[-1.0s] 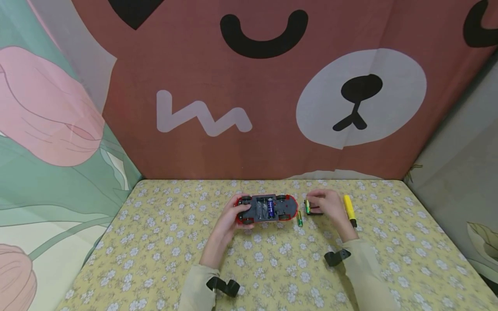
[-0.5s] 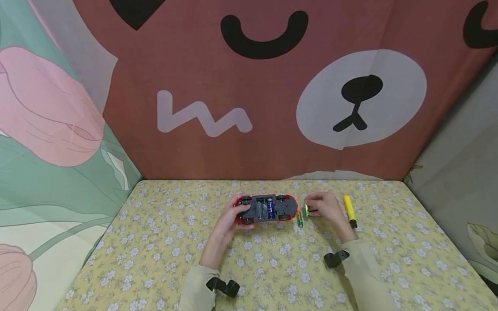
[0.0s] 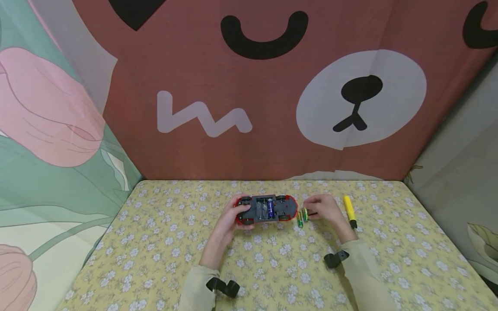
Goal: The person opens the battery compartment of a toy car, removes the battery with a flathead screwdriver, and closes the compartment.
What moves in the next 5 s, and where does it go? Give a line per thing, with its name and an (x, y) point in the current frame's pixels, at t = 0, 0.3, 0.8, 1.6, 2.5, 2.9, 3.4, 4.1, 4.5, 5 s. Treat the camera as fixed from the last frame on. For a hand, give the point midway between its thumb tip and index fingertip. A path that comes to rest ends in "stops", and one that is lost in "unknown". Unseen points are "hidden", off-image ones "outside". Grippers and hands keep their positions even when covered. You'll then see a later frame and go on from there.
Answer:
right hand: (306, 205) (307, 205) (307, 208) (306, 211) (306, 207) (308, 195) (302, 191) (289, 197) (282, 201) (278, 203)

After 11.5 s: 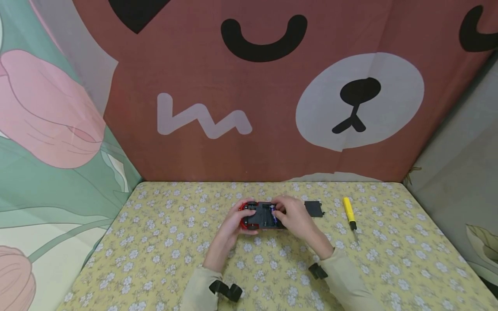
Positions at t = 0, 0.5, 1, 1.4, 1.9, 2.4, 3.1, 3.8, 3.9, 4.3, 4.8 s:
blue battery: (274, 214) (275, 214) (274, 214) (277, 209) (287, 202) (294, 200) (298, 197) (302, 195) (303, 195) (306, 194) (308, 193)
right hand: (273, 209) (274, 212) (273, 209) (275, 204) (287, 196) (293, 191) (297, 189) (303, 186) (304, 186) (307, 185) (309, 184)

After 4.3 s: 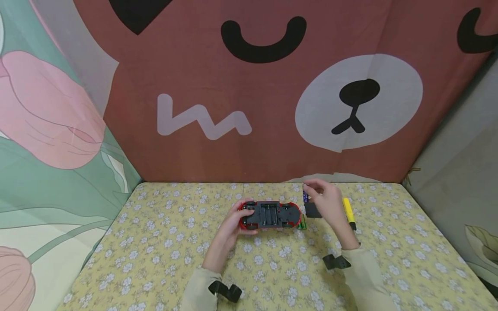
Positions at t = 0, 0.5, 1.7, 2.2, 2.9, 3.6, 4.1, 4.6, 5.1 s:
blue battery: (306, 194) (307, 194) (312, 194) (313, 198) (311, 209) (309, 217) (308, 222) stops
right hand: (306, 185) (309, 185) (314, 186) (314, 188) (310, 199) (310, 209) (308, 214) (308, 215) (319, 206)

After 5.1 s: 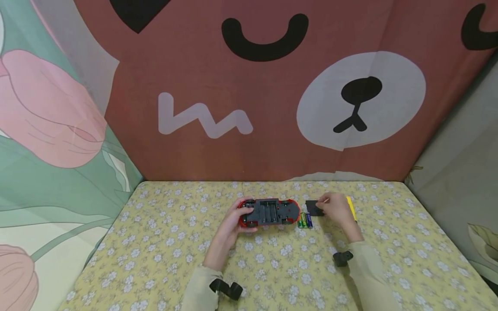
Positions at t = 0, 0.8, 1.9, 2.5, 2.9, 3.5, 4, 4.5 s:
black battery cover: (314, 208) (314, 208) (317, 209) (319, 206) (321, 198) (315, 190) (308, 191) (296, 197)
right hand: (320, 205) (324, 205) (326, 206) (328, 199) (328, 191) (324, 181) (316, 182) (304, 188)

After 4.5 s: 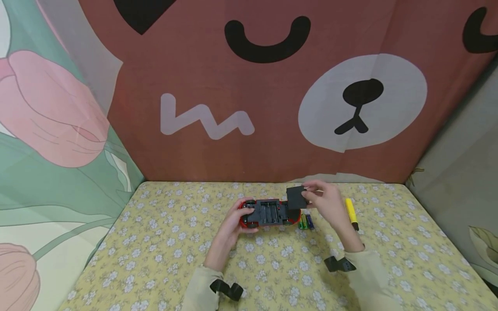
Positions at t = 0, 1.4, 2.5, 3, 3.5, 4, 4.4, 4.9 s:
black battery cover: (297, 198) (276, 210) (273, 213) stops
right hand: (305, 189) (282, 202) (279, 204) (279, 206) (280, 206) (280, 206) (280, 205) (290, 193)

